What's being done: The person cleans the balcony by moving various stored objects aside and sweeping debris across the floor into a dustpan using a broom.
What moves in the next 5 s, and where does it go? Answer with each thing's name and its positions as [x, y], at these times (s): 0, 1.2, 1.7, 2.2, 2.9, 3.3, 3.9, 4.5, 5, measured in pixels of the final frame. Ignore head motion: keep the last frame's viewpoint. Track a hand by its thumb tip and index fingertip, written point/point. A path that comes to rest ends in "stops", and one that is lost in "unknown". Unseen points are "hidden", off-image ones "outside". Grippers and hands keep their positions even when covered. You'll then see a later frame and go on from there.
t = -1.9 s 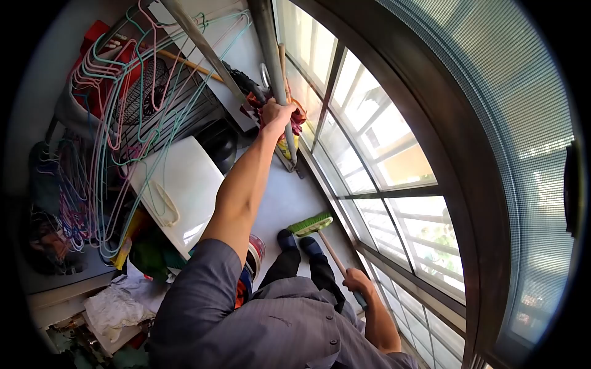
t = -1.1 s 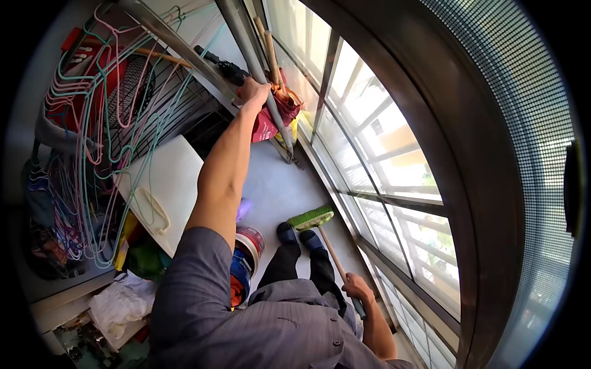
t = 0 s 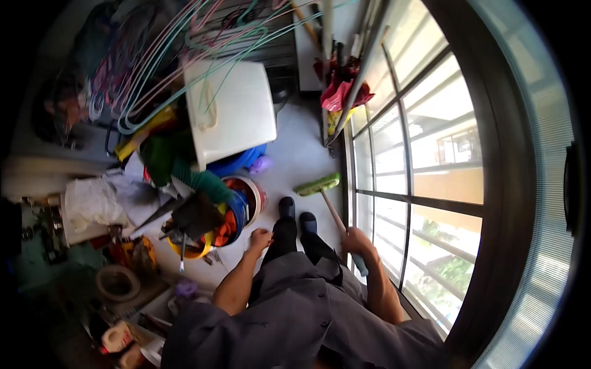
green broom with pink handle: [332, 210] [229, 308] [179, 293] [190, 293] [200, 286] [195, 290] [196, 284] [201, 283] [211, 287]
gray long-handled dustpan: hidden [233, 308] [217, 305] [221, 304] [226, 308] [226, 308] [227, 307] stops
left hand: [271, 233]/[271, 232] [248, 324]/[249, 324] [224, 312]/[229, 316] [231, 306]/[235, 307] [234, 308]/[236, 307] stops
right hand: [343, 242]/[346, 237] [256, 312]/[257, 305] [191, 289]/[191, 286] [200, 287]/[201, 285] [213, 276]/[204, 277] [210, 279]/[200, 280] [204, 270]/[198, 271] [210, 270]/[203, 270] [208, 268]/[205, 270]

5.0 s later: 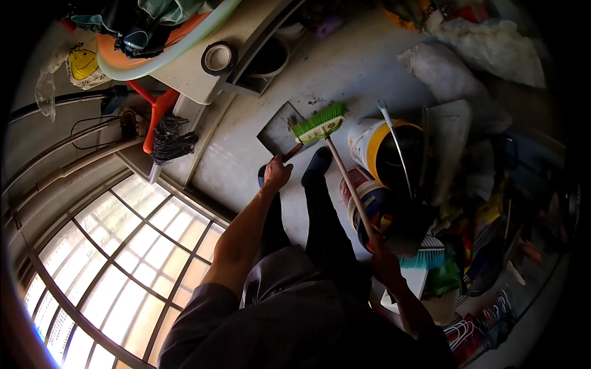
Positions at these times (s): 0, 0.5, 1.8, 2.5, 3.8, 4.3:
green broom with pink handle: [344, 172] [356, 159] [355, 133] [308, 196] [339, 112] [318, 141]
gray long-handled dustpan: [282, 132] [287, 132] [287, 137] [259, 163] [257, 161] [250, 165]
left hand: [291, 166]/[284, 158] [290, 166]/[283, 160] [281, 165]/[276, 168] [260, 182]/[254, 189] [255, 184]/[248, 191] [248, 185]/[244, 190]
right hand: [377, 257]/[376, 236] [370, 238]/[376, 221] [375, 189]/[374, 186] [349, 241]/[346, 236] [348, 149]/[350, 145] [350, 202]/[349, 184]

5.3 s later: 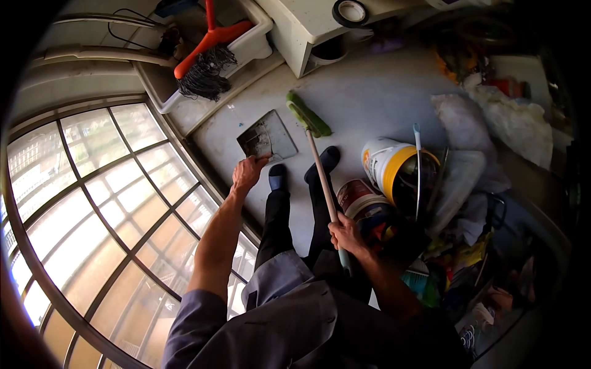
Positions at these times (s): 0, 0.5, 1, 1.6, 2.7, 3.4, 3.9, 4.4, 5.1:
green broom with pink handle: [318, 162] [304, 153] [277, 185] [251, 207] [213, 178] [225, 197] [238, 184] [243, 209] [246, 223]
gray long-handled dustpan: [267, 138] [249, 152] [234, 185] [226, 205] [222, 212] [229, 225] [229, 224] [230, 221] [230, 209]
left hand: [267, 160]/[257, 164] [248, 177]/[242, 183] [242, 206]/[239, 210] [232, 214]/[235, 218] [234, 229]/[239, 236] [234, 244]/[242, 249] [236, 243]/[242, 247] [237, 240]/[239, 239] [234, 226]/[234, 224]
right hand: [333, 224]/[333, 223] [343, 213]/[340, 203] [325, 233]/[320, 227] [294, 239]/[293, 229] [248, 195]/[249, 190] [273, 216]/[267, 202] [292, 214]/[283, 200] [297, 242]/[293, 224] [298, 263]/[296, 245]

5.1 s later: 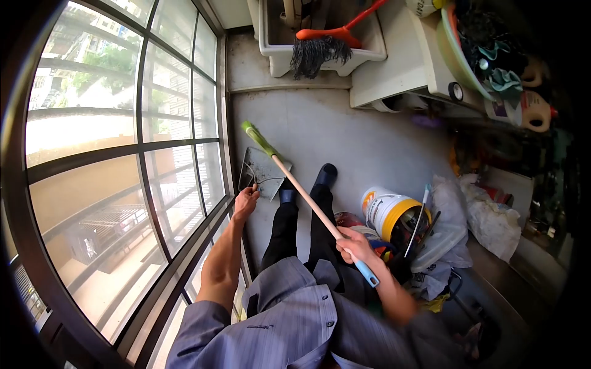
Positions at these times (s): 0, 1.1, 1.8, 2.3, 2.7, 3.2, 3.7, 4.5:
green broom with pink handle: [298, 187] [367, 192] [350, 197] [385, 199] [386, 200] [349, 143] [301, 130] [279, 205]
gray long-handled dustpan: [263, 173] [309, 154] [310, 159] [326, 155] [310, 160] [261, 177] [296, 188] [300, 220]
left hand: [258, 192]/[255, 191] [299, 166]/[288, 166] [299, 163]/[280, 167] [259, 191]/[252, 206] [271, 184]/[267, 202] [271, 203]/[275, 222] [290, 229]/[304, 240] [316, 241]/[325, 243]
right hand: [339, 243]/[335, 228] [369, 252]/[367, 243] [355, 251]/[353, 238] [380, 251]/[379, 244] [389, 244]/[388, 239] [385, 179]/[378, 164] [339, 149]/[336, 147] [306, 172]/[301, 176]

